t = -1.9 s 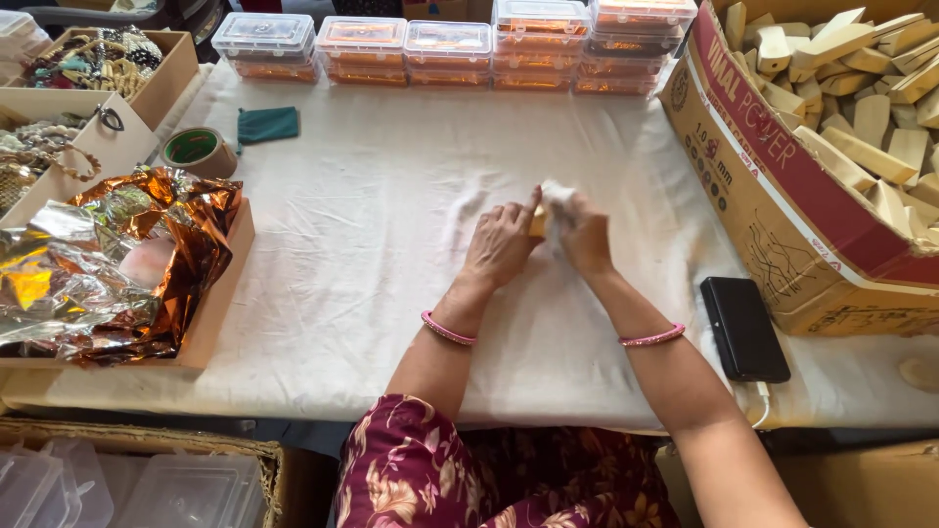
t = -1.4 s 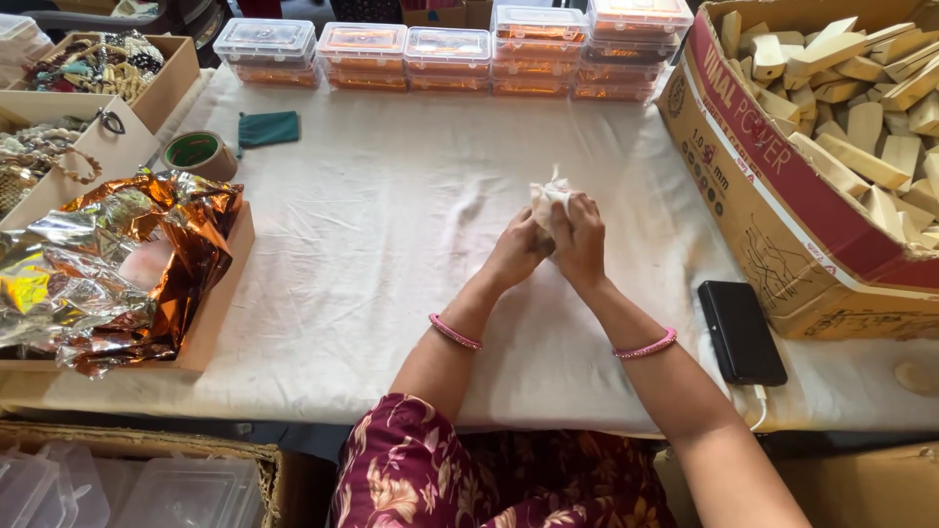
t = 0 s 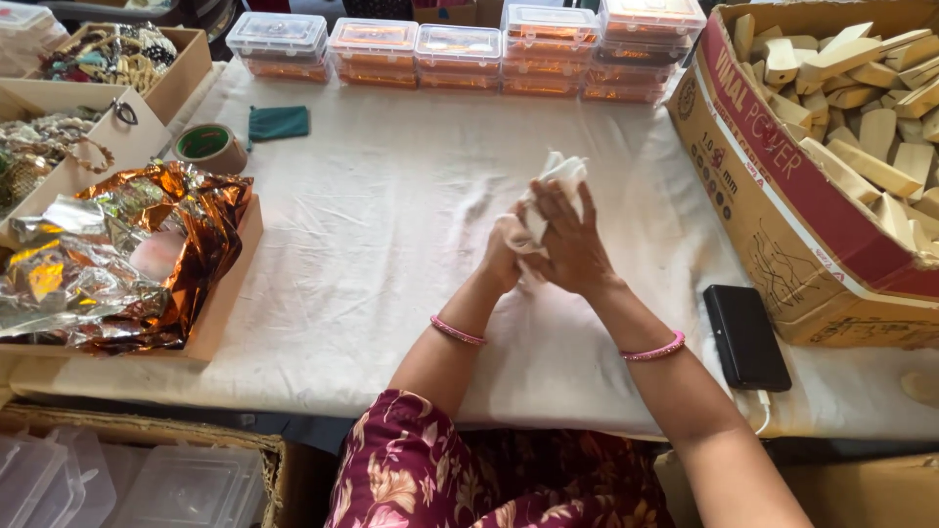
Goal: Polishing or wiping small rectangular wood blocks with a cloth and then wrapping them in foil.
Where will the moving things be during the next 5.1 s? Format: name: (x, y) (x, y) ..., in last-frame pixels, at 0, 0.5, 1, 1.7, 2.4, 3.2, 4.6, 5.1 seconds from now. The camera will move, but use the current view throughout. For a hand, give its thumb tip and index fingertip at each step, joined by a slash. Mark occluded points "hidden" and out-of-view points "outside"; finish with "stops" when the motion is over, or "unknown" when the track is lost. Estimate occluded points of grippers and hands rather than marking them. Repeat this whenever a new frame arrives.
white cloth: (549, 194) (553, 207) (532, 201) (504, 188) (522, 193) (504, 224) (563, 197) (502, 219)
small rectangular wood block: (530, 235) (539, 249) (515, 226) (501, 245) (497, 253) hidden (536, 237) (490, 230)
left hand: (517, 209)/(538, 201) (548, 221)/(561, 223) (498, 208)/(517, 204) (498, 217)/(510, 212) (495, 227)/(513, 215) (507, 255)/(488, 199) (541, 254)/(538, 219) (509, 243)/(479, 215)
right hand: (518, 249)/(522, 212) (543, 226)/(553, 209) (527, 243)/(514, 223) (503, 221)/(512, 186) (500, 237)/(520, 200) (503, 243)/(504, 223) (588, 197)/(580, 195) (517, 226)/(516, 216)

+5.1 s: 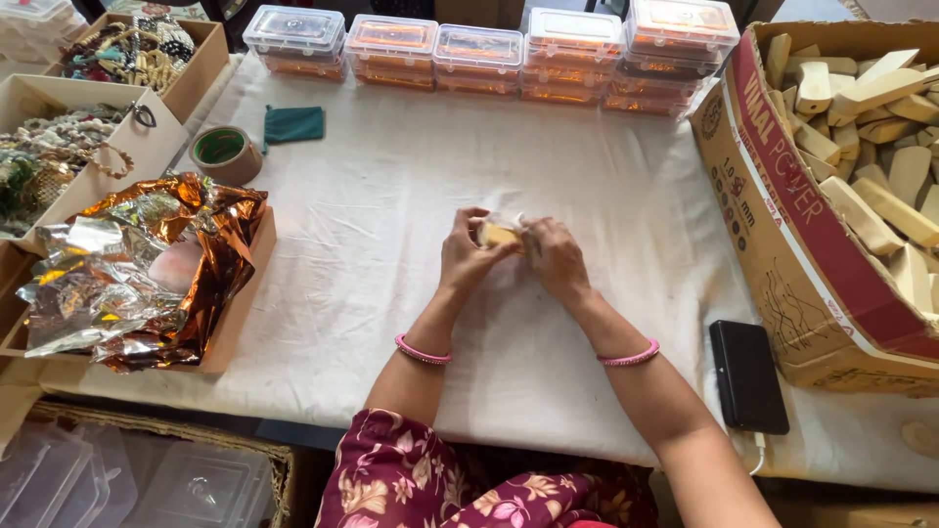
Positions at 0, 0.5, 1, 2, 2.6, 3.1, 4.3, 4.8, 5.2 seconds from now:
white cloth: (512, 223) (544, 199) (536, 218) (483, 239) (520, 211) (552, 217) (498, 228) (493, 220) (563, 196)
small rectangular wood block: (499, 235) (522, 265) (520, 271) (471, 219) (505, 267) (521, 239) (481, 222) (515, 238) (540, 249)
small rectangular wood block: hidden hidden hidden hidden hidden hidden hidden (498, 317) (530, 321)
left hand: (518, 249)/(488, 218) (517, 230)/(538, 233) (522, 237)/(539, 232) (450, 219)/(488, 214) (508, 233)/(516, 214) (533, 250)/(530, 216) (482, 234)/(468, 196) (487, 230)/(485, 202) (540, 253)/(533, 222)
right hand: (528, 231)/(527, 219) (537, 228)/(542, 198) (528, 241)/(521, 219) (473, 308)/(466, 267) (521, 240)/(517, 219) (571, 218)/(560, 212) (485, 278)/(491, 230) (490, 274)/(479, 240) (558, 224)/(559, 204)

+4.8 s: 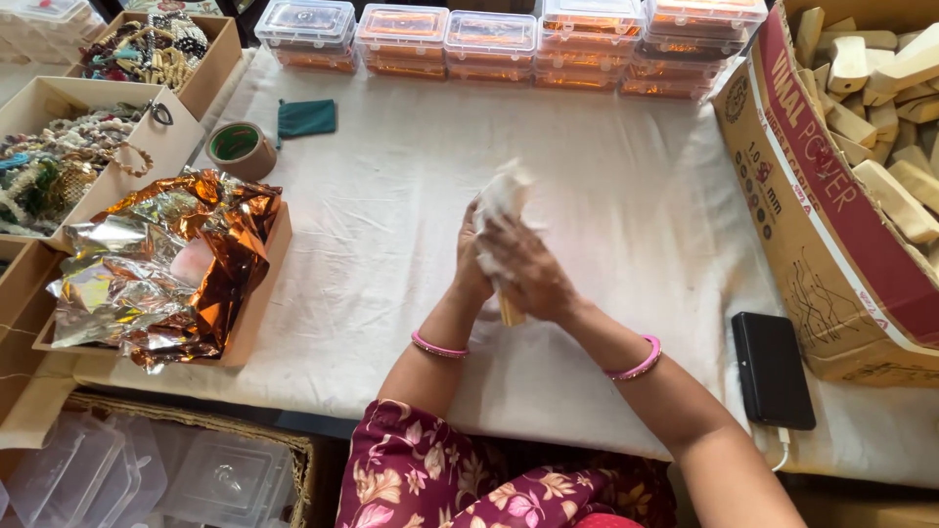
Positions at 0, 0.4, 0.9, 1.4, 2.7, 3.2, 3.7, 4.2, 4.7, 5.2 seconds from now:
white cloth: (502, 205) (575, 180) (533, 268) (547, 251) (559, 213) (565, 207) (556, 238) (564, 209) (564, 224) (569, 220)
small rectangular wood block: (525, 223) (551, 235) (467, 208) (520, 220) (513, 219) (536, 248) (519, 234) (530, 245) (536, 245) (536, 235)
small rectangular wood block: (509, 304) (542, 308) (540, 322) (533, 280) hidden hidden hidden hidden hidden hidden
left hand: (497, 216)/(495, 188) (551, 239)/(545, 207) (467, 203)/(454, 186) (519, 236)/(510, 200) (496, 210)/(521, 202) (532, 227)/(552, 220) (539, 254)/(508, 197) (520, 216)/(545, 218) (538, 229)/(543, 211) (535, 236)/(538, 212)
right hand: (500, 261)/(488, 226) (570, 209)/(570, 188) (514, 296)/(522, 256) (530, 268)/(542, 229) (580, 225)/(579, 198) (562, 220)/(570, 201) (555, 237)/(553, 212) (539, 238)/(551, 195) (570, 225)/(566, 200) (573, 229)/(573, 203)

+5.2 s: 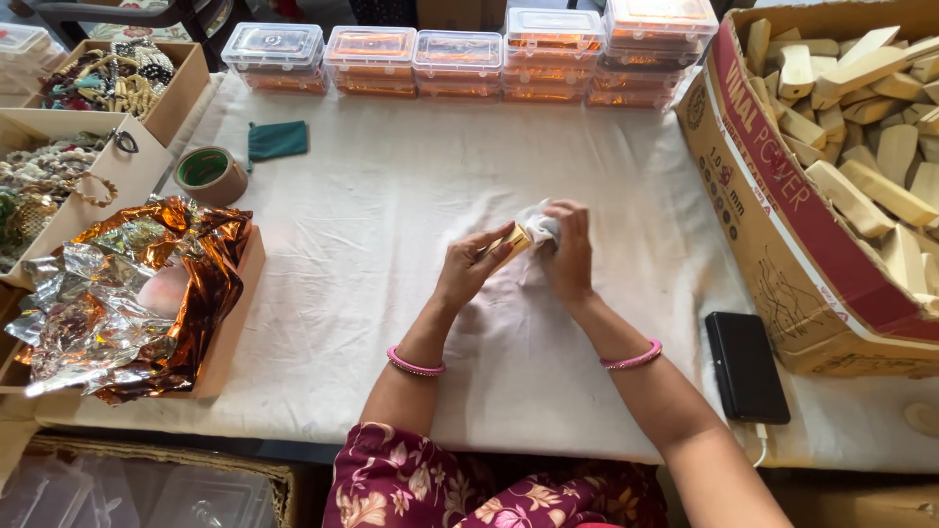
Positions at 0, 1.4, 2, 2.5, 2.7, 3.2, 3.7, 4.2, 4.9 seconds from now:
white cloth: (540, 229) (513, 253) (529, 218) (528, 223) (530, 205) (524, 209) (532, 230) (529, 232) (467, 234)
small rectangular wood block: (509, 245) (478, 226) (512, 243) (515, 247) (514, 248) (512, 250) (500, 242) (452, 196) (444, 194)
left hand: (509, 246)/(510, 223) (475, 219)/(468, 201) (511, 246)/(509, 222) (518, 254)/(514, 231) (518, 252)/(513, 232) (516, 252)/(513, 231) (510, 245)/(497, 211) (454, 187)/(448, 176) (448, 195)/(443, 188)
right hand: (545, 237)/(543, 212) (500, 275)/(499, 259) (536, 237)/(533, 226) (539, 237)/(530, 224) (539, 237)/(529, 224) (536, 237)/(524, 226) (529, 264)/(524, 235) (416, 469)/(408, 459) (445, 228)/(437, 214)

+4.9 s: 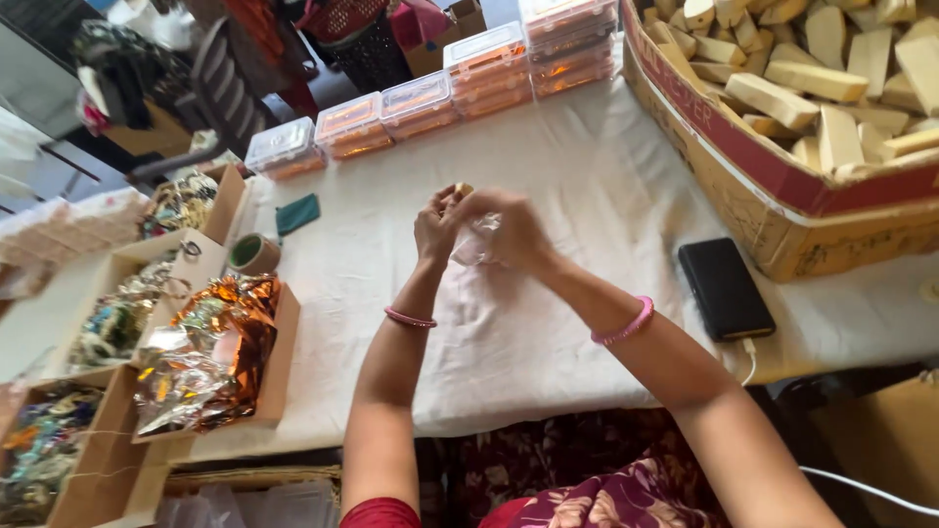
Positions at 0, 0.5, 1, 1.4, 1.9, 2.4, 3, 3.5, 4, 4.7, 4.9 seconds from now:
white cloth: (483, 235) (466, 225) (537, 204) (508, 216) (542, 192) (517, 215) (528, 207) (506, 226) (505, 233) (530, 212) (493, 256)
small rectangular wood block: (459, 195) (485, 201) (517, 243) (500, 242) (511, 222) (511, 232) (512, 245) (505, 232) (506, 233) (503, 242) (492, 221)
left hand: (464, 196)/(458, 189) (460, 202)/(475, 190) (514, 220)/(528, 210) (490, 206)/(510, 203) (511, 235)/(493, 192) (522, 254)/(498, 178) (510, 215)/(522, 198) (497, 213)/(513, 198) (470, 199)/(515, 198) (477, 196)/(524, 202) (463, 198)/(498, 193)
right hand: (466, 227)/(458, 214) (485, 250)/(460, 222) (548, 210)/(540, 189) (523, 233)/(509, 220) (546, 215)/(545, 200) (516, 237)/(514, 223) (533, 230)/(534, 220) (519, 244)/(518, 236) (510, 244)/(505, 235) (523, 229)/(525, 224) (493, 271)/(489, 266)

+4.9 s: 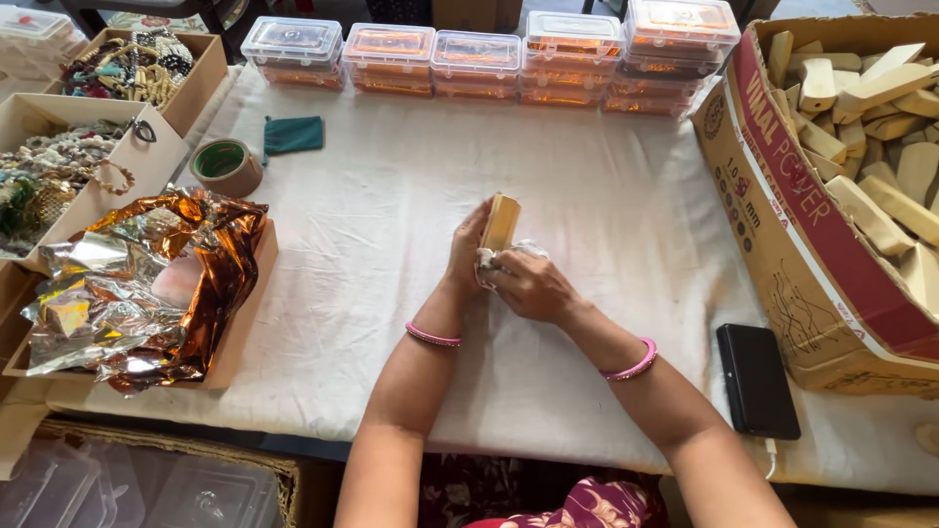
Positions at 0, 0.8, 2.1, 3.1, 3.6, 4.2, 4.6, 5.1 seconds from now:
white cloth: (499, 261) (502, 259) (532, 216) (541, 220) (544, 218) (545, 227) stops
small rectangular wood block: (500, 226) (500, 226) (513, 225) (524, 230) stops
left hand: (471, 201)/(507, 197) (486, 212)/(499, 198) (526, 231)/(518, 203) (536, 246)/(532, 212) stops
right hand: (500, 278)/(496, 272) (509, 269)/(508, 262) (547, 223)/(543, 218) (553, 224)/(547, 215) stops

